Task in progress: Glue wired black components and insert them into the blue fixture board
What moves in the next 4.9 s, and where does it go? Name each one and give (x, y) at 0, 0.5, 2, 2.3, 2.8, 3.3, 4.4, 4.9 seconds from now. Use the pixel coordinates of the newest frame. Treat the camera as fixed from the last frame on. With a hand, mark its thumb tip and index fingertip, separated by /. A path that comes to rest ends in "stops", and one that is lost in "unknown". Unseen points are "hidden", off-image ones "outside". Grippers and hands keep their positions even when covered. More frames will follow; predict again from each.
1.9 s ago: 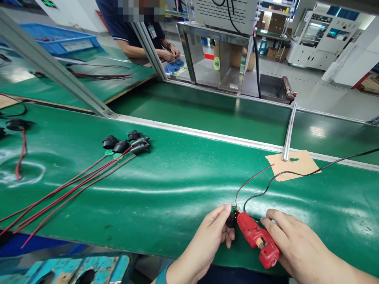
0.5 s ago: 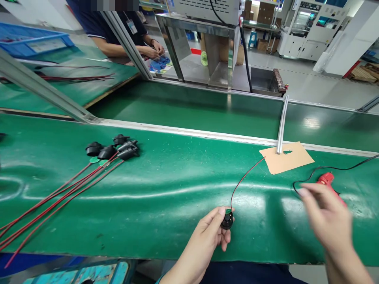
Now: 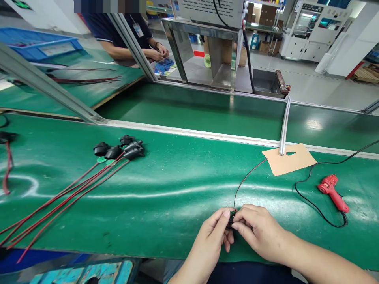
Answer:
black component with red wire: (231, 220) (235, 228) (239, 232) (239, 229) (240, 230) (240, 230) (227, 214) (228, 216)
left hand: (231, 209)/(238, 214) (234, 219)/(240, 223) (244, 227)/(249, 228) (245, 225)/(247, 226) (243, 227)/(245, 226) (245, 224)/(247, 226) (226, 215)/(229, 203) (226, 216)/(230, 204)
right hand: (236, 225)/(234, 230) (243, 214)/(238, 214) (253, 240)/(247, 240) (253, 236)/(248, 238) (258, 234)/(252, 241) (256, 233)/(250, 238) (230, 215)/(233, 228) (232, 214)/(234, 227)

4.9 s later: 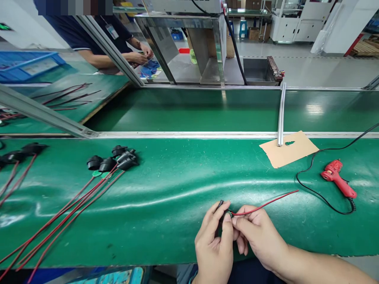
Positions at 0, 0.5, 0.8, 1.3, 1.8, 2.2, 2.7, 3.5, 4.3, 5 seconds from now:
black component with red wire: (226, 217) (226, 214) (227, 215) (225, 215) (227, 215) (226, 215) (227, 219) (218, 224) (219, 228) (222, 228)
left hand: (225, 217)/(228, 204) (225, 214)/(228, 203) (226, 214)/(229, 203) (230, 222)/(235, 204) (231, 220)/(234, 203) (227, 211)/(231, 203) (228, 219)/(231, 204) (220, 216)/(225, 210) (216, 225)/(228, 213) (218, 230)/(227, 213)
right hand: (228, 215)/(234, 227) (234, 213)/(234, 218) (231, 215)/(231, 224) (231, 218)/(234, 229) (236, 222)/(241, 228) (245, 229)/(242, 230) (238, 219)/(234, 222) (303, 178)/(300, 187) (230, 234)/(229, 241) (223, 246)/(215, 238)

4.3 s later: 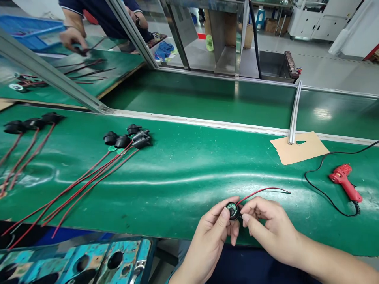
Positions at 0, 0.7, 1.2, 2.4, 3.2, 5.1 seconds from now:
black component with red wire: (233, 211) (234, 212) (225, 210) (132, 272) (144, 263) outside
left hand: (230, 207)/(239, 199) (231, 212)/(237, 200) (193, 207)/(229, 198) (130, 278)/(150, 243) (143, 267)/(158, 240) outside
right hand: (244, 217)/(243, 223) (236, 227)/(229, 219) (344, 128)/(334, 145) outside/(149, 276) (130, 276)/(163, 263) outside

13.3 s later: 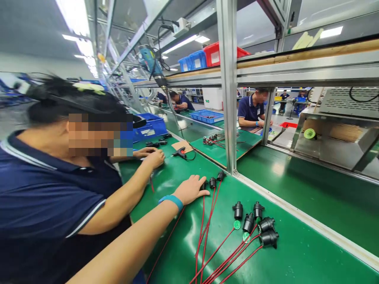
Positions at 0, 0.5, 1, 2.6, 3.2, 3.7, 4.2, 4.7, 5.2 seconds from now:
black component with red wire: (203, 185) (182, 201) hidden hidden hidden hidden hidden hidden hidden
left hand: (209, 189)/(208, 180) (191, 206)/(185, 198) unknown

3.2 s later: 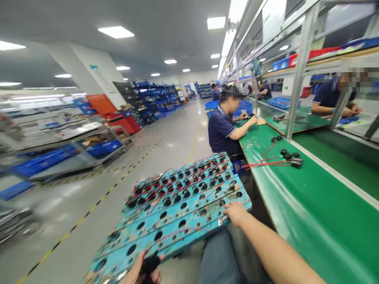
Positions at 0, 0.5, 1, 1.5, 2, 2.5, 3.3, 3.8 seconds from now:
black component with red wire: (152, 263) (173, 258) (148, 283) (128, 264) (102, 243) (147, 208) (137, 211) (137, 211)
black component with red wire: (146, 278) (172, 276) outside outside (100, 283) (116, 256) (132, 230) (130, 239)
blue fixture board with holes: (175, 209) (177, 208) (179, 208) (182, 207) stops
left hand: (148, 246)/(162, 255) (173, 239)/(186, 250) (154, 259)/(168, 270) (138, 252)/(159, 255) (99, 257)/(114, 256) (148, 202)/(149, 202) (132, 218)/(137, 218) (125, 226)/(137, 230)

